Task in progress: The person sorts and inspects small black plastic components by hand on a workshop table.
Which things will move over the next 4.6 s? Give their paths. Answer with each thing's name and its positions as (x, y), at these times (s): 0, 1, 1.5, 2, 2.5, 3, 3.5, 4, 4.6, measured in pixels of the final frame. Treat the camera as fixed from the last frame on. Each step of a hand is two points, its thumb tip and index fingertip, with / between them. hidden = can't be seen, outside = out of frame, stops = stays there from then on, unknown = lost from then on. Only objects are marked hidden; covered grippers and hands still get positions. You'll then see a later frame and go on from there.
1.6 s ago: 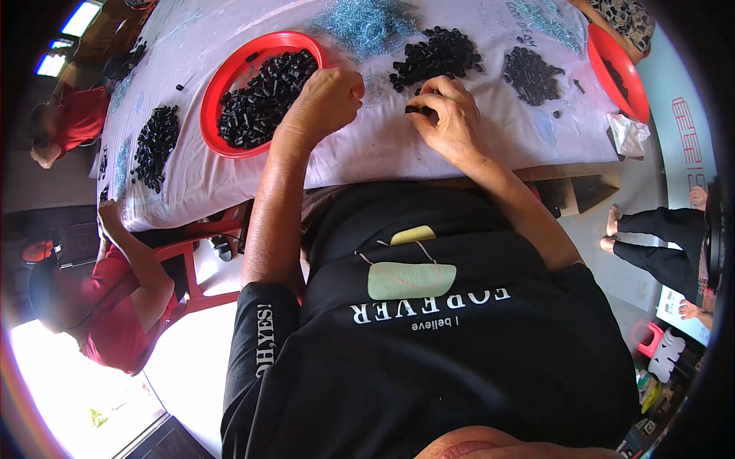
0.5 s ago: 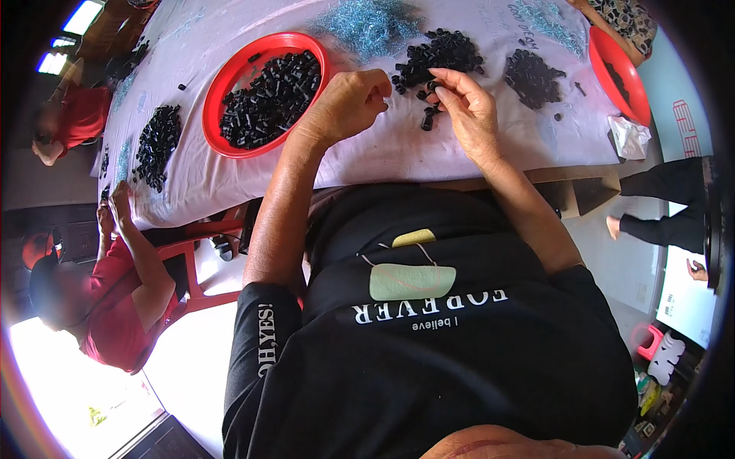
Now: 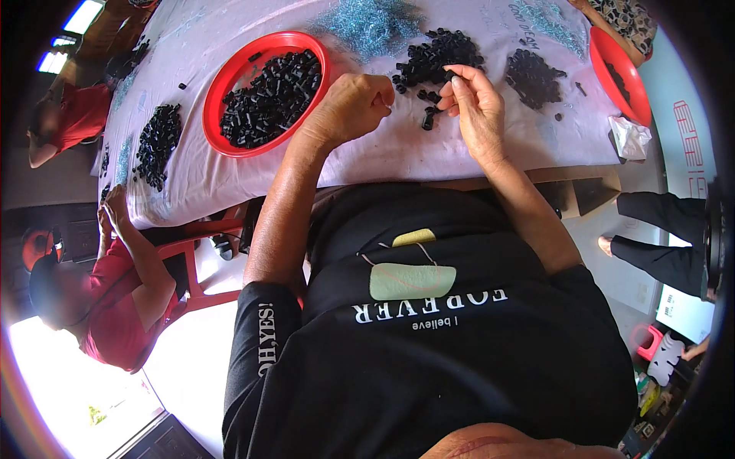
small black plastic component: (449, 75) (458, 74) (456, 74) (455, 74) (436, 82) (427, 88) (423, 90) (434, 78) (449, 71)
left hand: (385, 107)/(385, 99) (399, 113)/(400, 110) (412, 123)/(421, 115) (392, 94)/(394, 84) (408, 93)/(405, 83) (409, 91)/(409, 80) (411, 87)/(411, 79) (414, 79)/(421, 74) (390, 89)/(408, 78)
right hand: (454, 80)/(444, 70) (462, 78)/(455, 69) (462, 77)/(454, 69) (460, 76)/(452, 65) (442, 85)/(436, 82) (432, 92)/(428, 86) (428, 95)/(422, 88) (443, 85)/(437, 79) (452, 79)/(451, 74)

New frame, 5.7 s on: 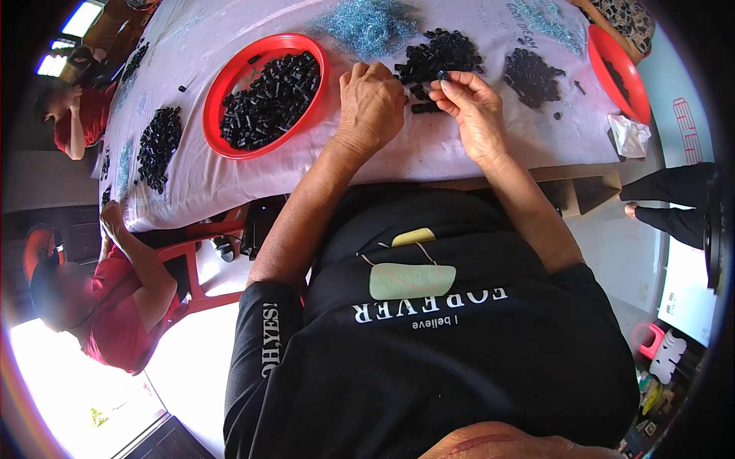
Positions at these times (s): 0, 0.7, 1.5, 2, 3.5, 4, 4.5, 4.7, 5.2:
small black plastic component: (442, 76) (429, 82) (425, 89) (428, 90) (424, 90) (452, 73) (458, 76) (454, 80) (465, 76)
left hand: (397, 98)/(400, 93) (414, 88)/(413, 76) (414, 89)/(415, 78) (416, 89)/(420, 81) (410, 90)/(414, 83) (400, 86)/(405, 80) (409, 98)/(410, 95) (410, 95)/(411, 91) (416, 101)/(419, 98)
right hand: (446, 84)/(444, 76) (439, 87)/(433, 79) (430, 92)/(424, 86) (431, 94)/(427, 89) (431, 93)/(424, 89) (453, 79)/(448, 73) (460, 79)/(455, 75) (457, 81)/(453, 78) (467, 80)/(463, 74)

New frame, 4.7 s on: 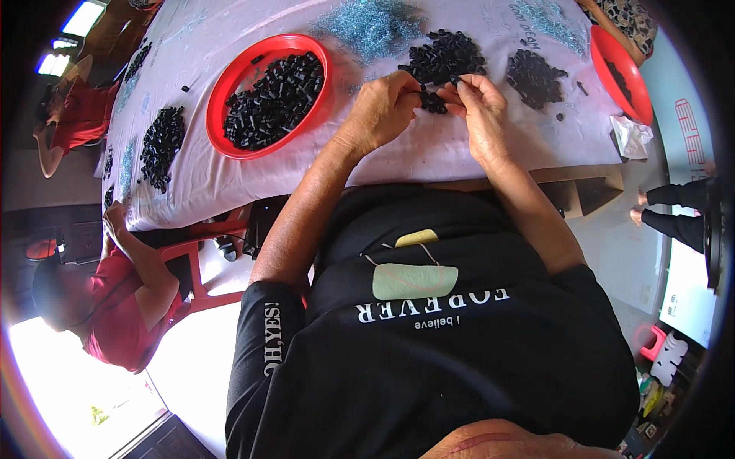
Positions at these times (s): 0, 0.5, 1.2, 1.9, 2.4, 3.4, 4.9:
small black plastic component: (456, 80) (467, 77) (476, 73) (460, 84) (453, 85) (440, 89) (430, 91)
left hand: (412, 96)/(413, 91) (418, 102)/(421, 99) (430, 114)/(440, 109) (431, 104)/(435, 99) (425, 98)/(429, 92) (423, 101)/(425, 94) (418, 95)/(421, 93)
right hand: (459, 82)/(455, 78) (469, 80)/(465, 75) (480, 78)/(477, 70) (468, 86)/(462, 80) (461, 85)/(454, 78) (446, 90)/(442, 84) (433, 95)/(431, 91)

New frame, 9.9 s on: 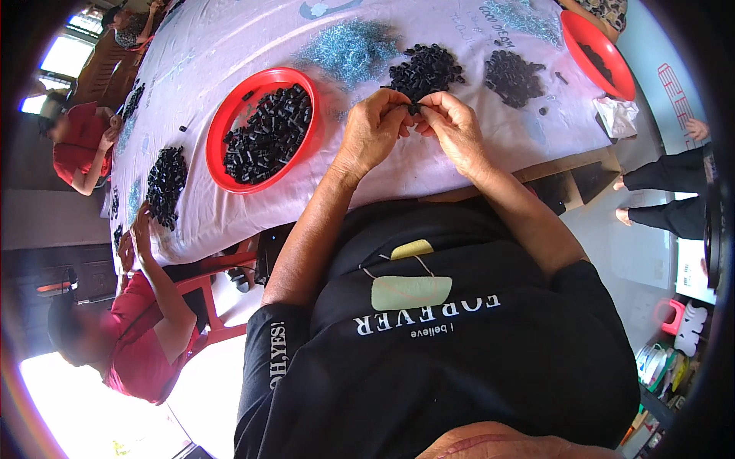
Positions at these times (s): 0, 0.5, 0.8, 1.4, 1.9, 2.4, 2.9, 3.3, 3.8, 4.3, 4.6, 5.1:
left hand: (401, 110)/(407, 106) (402, 110)/(407, 106) (403, 109)/(407, 105) (403, 109)/(408, 105) (404, 112)/(408, 109) (402, 111)/(406, 106) (400, 110)/(403, 107) (400, 116)/(402, 114) (397, 120)/(400, 117) (399, 118)/(402, 117) (410, 124)/(406, 116) (420, 126)/(406, 113)
right hand: (421, 108)/(416, 107) (420, 110)/(416, 108) (423, 107)/(417, 106) (421, 108)/(417, 107) (422, 109)/(418, 109) (420, 112)/(417, 112) (419, 114)/(416, 114) (416, 120)/(417, 121) (413, 122)/(413, 122) (414, 122)/(413, 123) (418, 120)/(418, 121) (423, 117)/(419, 115)

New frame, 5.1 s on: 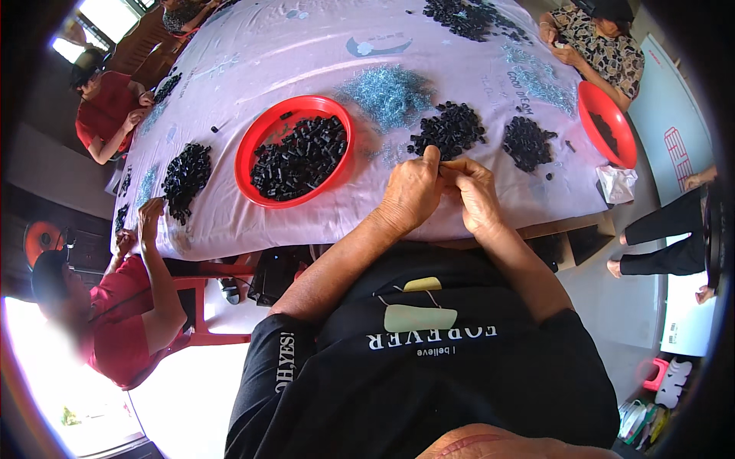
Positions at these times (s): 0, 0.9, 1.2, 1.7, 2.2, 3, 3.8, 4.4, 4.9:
small black plastic component: (440, 169) (439, 172) (440, 171) (438, 166) (428, 157) (389, 131) hidden hidden hidden
left hand: (440, 177)/(430, 164) (436, 177)/(433, 164) (436, 179)/(434, 165) (438, 175)/(436, 157) (431, 166)/(426, 147) (396, 139)/(388, 121) (349, 123)/(351, 111) (400, 168)/(403, 166) (412, 166)/(419, 161)
right hand: (443, 169)/(440, 167) (443, 169)/(445, 170) (442, 170)/(446, 172) (445, 164)/(444, 165) (454, 156)/(449, 156) (462, 152)/(457, 149) (452, 166)/(451, 157) (449, 168)/(448, 157) (450, 165)/(451, 150)

